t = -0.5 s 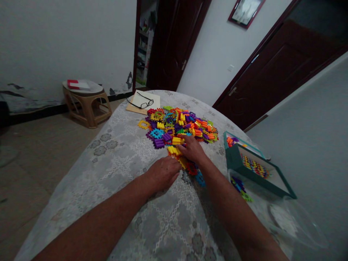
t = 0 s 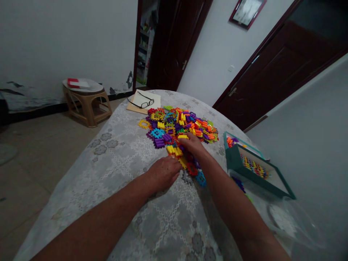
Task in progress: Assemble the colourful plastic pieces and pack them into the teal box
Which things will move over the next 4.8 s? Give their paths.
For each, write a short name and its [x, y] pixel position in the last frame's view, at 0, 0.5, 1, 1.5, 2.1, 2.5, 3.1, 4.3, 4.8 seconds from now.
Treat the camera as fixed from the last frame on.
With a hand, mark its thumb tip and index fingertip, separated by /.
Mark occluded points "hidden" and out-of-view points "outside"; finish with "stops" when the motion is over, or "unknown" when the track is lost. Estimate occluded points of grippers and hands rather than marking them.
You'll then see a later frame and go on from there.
orange ridged block: hidden [222, 142] [253, 141] hidden hidden hidden hidden hidden hidden
yellow ridged block: [183, 137] [215, 137] [251, 136] [242, 144] [242, 144] [242, 144] [242, 144] [242, 144] hidden
yellow ridged block: [171, 149] [171, 149] [171, 149] [171, 149] [171, 149] [171, 149] [172, 151] [188, 135] [250, 138]
purple ridged block: [167, 138] [167, 138] [167, 138] [167, 138] [167, 138] [167, 138] [167, 138] [184, 131] [242, 136]
right hand: [179, 138]/[181, 138] [216, 131]/[214, 132] [252, 129]/[250, 130] unknown

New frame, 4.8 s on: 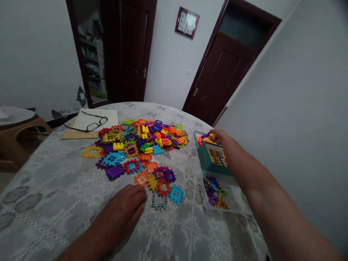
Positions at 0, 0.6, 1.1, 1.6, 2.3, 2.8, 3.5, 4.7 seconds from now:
purple ridged block: [115, 171] [115, 171] [115, 171] [111, 178] [152, 140] hidden hidden hidden
green ridged block: [145, 147] [145, 147] [145, 147] [145, 147] [145, 147] [143, 153] [143, 155] [148, 148]
left hand: [142, 204]/[146, 206] [142, 203]/[146, 205] [144, 208]/[145, 208] [143, 211]/[145, 209] [144, 209]/[144, 210] [144, 210]/[144, 209] [144, 210]/[144, 210] [147, 210]/[146, 214]
right hand: [206, 129]/[208, 130] [215, 130]/[217, 129] [144, 164]/[138, 161] [115, 181]/[106, 180] [150, 154]/[147, 144] [147, 157]/[145, 151] [148, 157]/[147, 155] [146, 154]/[149, 153]

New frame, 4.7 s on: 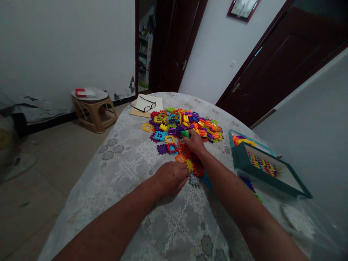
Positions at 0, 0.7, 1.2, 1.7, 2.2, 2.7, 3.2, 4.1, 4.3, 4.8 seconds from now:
green ridged block: [185, 133] [211, 131] [251, 128] [247, 140] [247, 140] [247, 140] [247, 140] hidden hidden hidden
light blue square tile: [207, 181] [207, 181] [207, 181] [207, 181] [207, 181] [202, 176] [200, 159] [186, 168] [186, 171] [188, 172]
grey square tile: [194, 180] [194, 180] [194, 180] [194, 180] [194, 180] [191, 175] [192, 161] [190, 163] [191, 162] [193, 165]
left hand: [186, 179]/[184, 182] [185, 175]/[183, 180] [187, 173]/[184, 177] [187, 172]/[186, 176] [186, 174]/[185, 177] [187, 181]/[187, 176] [186, 177]/[187, 175] [184, 169]/[186, 169] [181, 169]/[182, 171] [183, 171]/[185, 172]
right hand: [184, 137]/[188, 138] [209, 137]/[211, 136] [247, 127]/[248, 130] [262, 132]/[264, 133] [246, 152]/[243, 150] [198, 178]/[198, 170] [203, 164]/[202, 159] [195, 165]/[191, 162] [194, 163]/[197, 162] [200, 167]/[199, 165]

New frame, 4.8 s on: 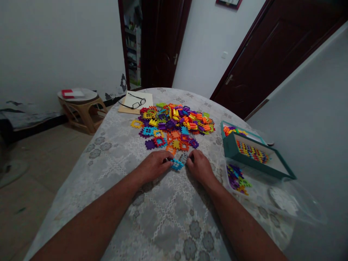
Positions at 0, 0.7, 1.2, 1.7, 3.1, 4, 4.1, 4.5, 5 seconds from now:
grey square tile: [183, 158] [186, 161] [186, 162] [182, 157] [175, 162] [175, 163] [175, 163] [176, 163] [175, 160]
red square tile: [184, 146] [184, 146] [184, 146] [184, 146] [184, 149] [176, 161] stops
right hand: [190, 159]/[189, 158] [193, 158]/[191, 159] [192, 160]/[191, 159] [188, 161]/[185, 155] [184, 156]/[182, 150] [181, 161]/[175, 160] [182, 160]/[176, 159] [179, 153]/[176, 143] [182, 149]/[179, 150]

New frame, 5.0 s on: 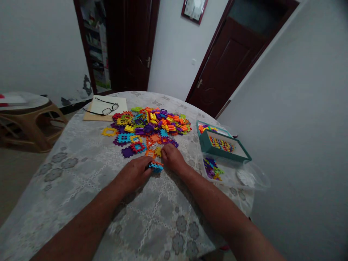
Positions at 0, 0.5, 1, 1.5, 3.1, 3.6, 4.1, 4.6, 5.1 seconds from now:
light blue square tile: [156, 167] [157, 167] [155, 166] [153, 167] [232, 148] stops
mustard yellow toothed tile: [159, 152] [162, 154] [159, 161] [158, 165] hidden hidden hidden hidden hidden
left hand: [151, 169]/[155, 167] [154, 168]/[157, 166] [150, 168]/[154, 164] [149, 170]/[156, 159] [155, 169]/[153, 167] stops
right hand: [162, 152]/[160, 154] [164, 161]/[164, 158] [165, 162]/[162, 162] [157, 170]/[155, 164] [228, 152]/[231, 152] unknown

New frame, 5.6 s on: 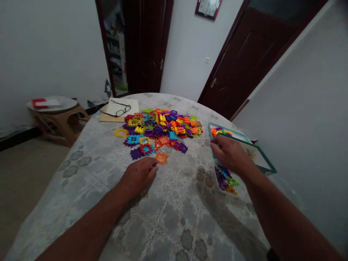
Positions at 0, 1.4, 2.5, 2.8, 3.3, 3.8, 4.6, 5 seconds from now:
purple square frame tile: [179, 146] [179, 153] [165, 177] [165, 174] [163, 175] stops
dark purple square tile: [184, 149] [183, 166] [186, 158] [168, 168] [163, 171] stops
red square frame tile: [174, 144] [174, 144] [174, 144] [174, 144] [174, 144] [174, 144] [174, 164] [179, 162]
left hand: [156, 167]/[158, 165] [157, 166]/[160, 159] [162, 175]/[166, 175] [159, 175]/[165, 171] [158, 175]/[163, 174] stops
right hand: [212, 146]/[210, 145] [183, 156]/[178, 156] [190, 162]/[190, 163] [176, 167]/[175, 170] [171, 176]/[169, 177] [169, 170]/[169, 173] [176, 171]/[177, 170] [183, 160]/[182, 166]

